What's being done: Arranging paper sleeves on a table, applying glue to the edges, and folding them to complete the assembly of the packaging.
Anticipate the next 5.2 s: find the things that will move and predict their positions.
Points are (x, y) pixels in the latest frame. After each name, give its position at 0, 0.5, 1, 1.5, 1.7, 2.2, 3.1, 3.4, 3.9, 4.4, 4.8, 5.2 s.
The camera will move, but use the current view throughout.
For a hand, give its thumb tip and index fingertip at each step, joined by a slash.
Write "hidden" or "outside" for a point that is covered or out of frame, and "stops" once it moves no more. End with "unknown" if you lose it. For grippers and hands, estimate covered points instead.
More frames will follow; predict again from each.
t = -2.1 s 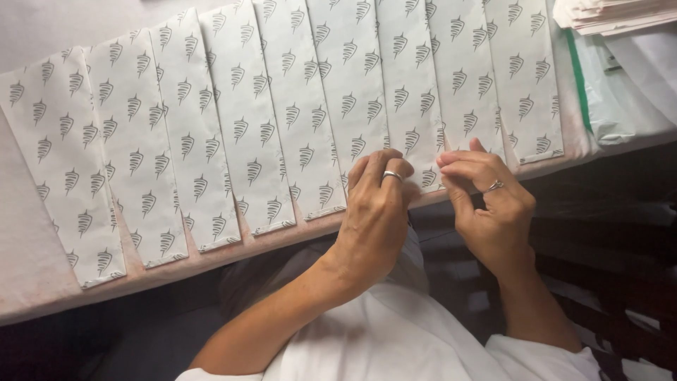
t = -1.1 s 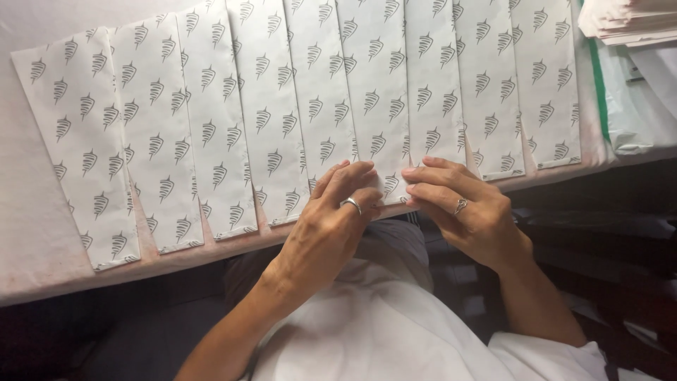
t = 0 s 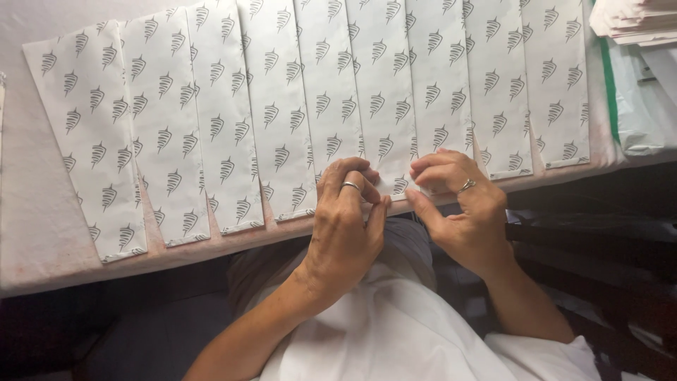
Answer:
left hand: (379, 198)/(376, 200) (396, 188)/(381, 180) (363, 206)/(377, 196) (320, 212)/(327, 202) (320, 212)/(323, 206) (323, 216)/(325, 219) (318, 211)/(319, 202) (324, 205)/(323, 197) (268, 220)/(267, 208) (267, 217)/(266, 218) (271, 229)/(271, 231) (274, 216)/(265, 221)
right hand: (403, 194)/(416, 187) (409, 183)/(410, 179) (408, 181)/(405, 175) (360, 201)/(346, 197) (360, 200)/(346, 198) (361, 202)/(351, 208) (356, 200)/(346, 192) (357, 199)/(345, 192) (310, 213)/(288, 209) (305, 209)/(285, 209) (312, 212)/(296, 219) (297, 207)/(297, 211)

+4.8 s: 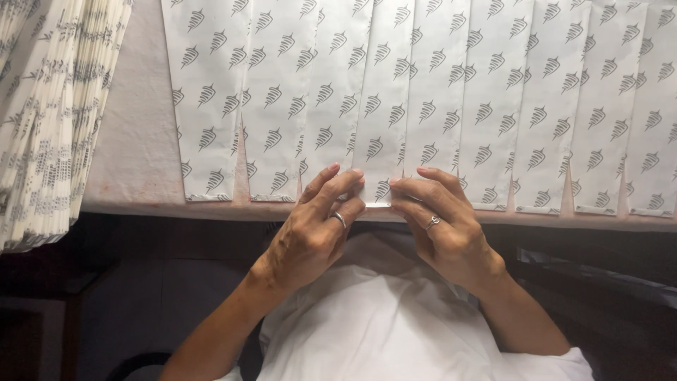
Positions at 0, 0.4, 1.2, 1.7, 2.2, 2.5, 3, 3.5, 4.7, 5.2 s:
left hand: (357, 209)/(359, 211) (365, 197)/(356, 201) (363, 196)/(365, 187) (314, 203)/(316, 187) (302, 199)/(306, 186) (302, 200)/(307, 194) (306, 205)/(305, 207) (310, 198)/(300, 197) (263, 206)/(255, 188) (249, 198)/(250, 196)
right hand: (404, 203)/(390, 206) (392, 195)/(395, 199) (397, 196)/(388, 189) (352, 205)/(340, 194) (339, 199)/(326, 195) (342, 193)/(329, 197) (340, 197)/(335, 204) (325, 197)/(318, 195) (291, 201)/(272, 197) (281, 199)/(270, 203)

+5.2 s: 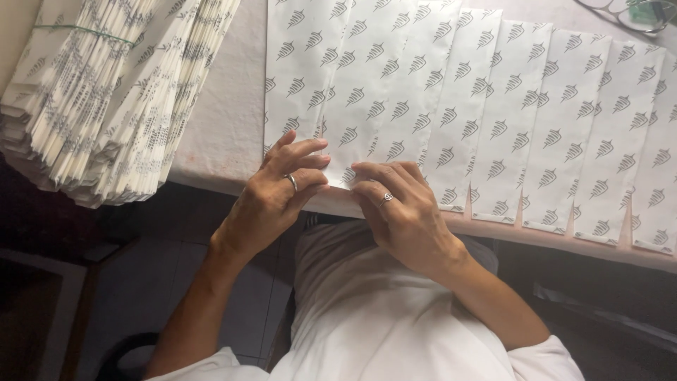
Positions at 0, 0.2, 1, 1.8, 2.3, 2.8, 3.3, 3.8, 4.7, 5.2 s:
left hand: (323, 187)/(326, 185) (323, 193)/(322, 193) (331, 183)/(316, 182) (322, 181)/(300, 165) (299, 191)/(292, 179) (270, 183)/(270, 172) (264, 180)/(265, 176) (270, 173)/(261, 177) (256, 169)/(246, 153) (266, 167)/(236, 152)
right hand: (358, 191)/(351, 193) (355, 190)/(350, 197) (347, 184)/(347, 185) (356, 185)/(347, 185) (358, 187)/(343, 181) (295, 186)/(289, 183) (293, 181)/(289, 182) (293, 178)/(294, 183) (297, 178)/(284, 184) (309, 197)/(299, 196)

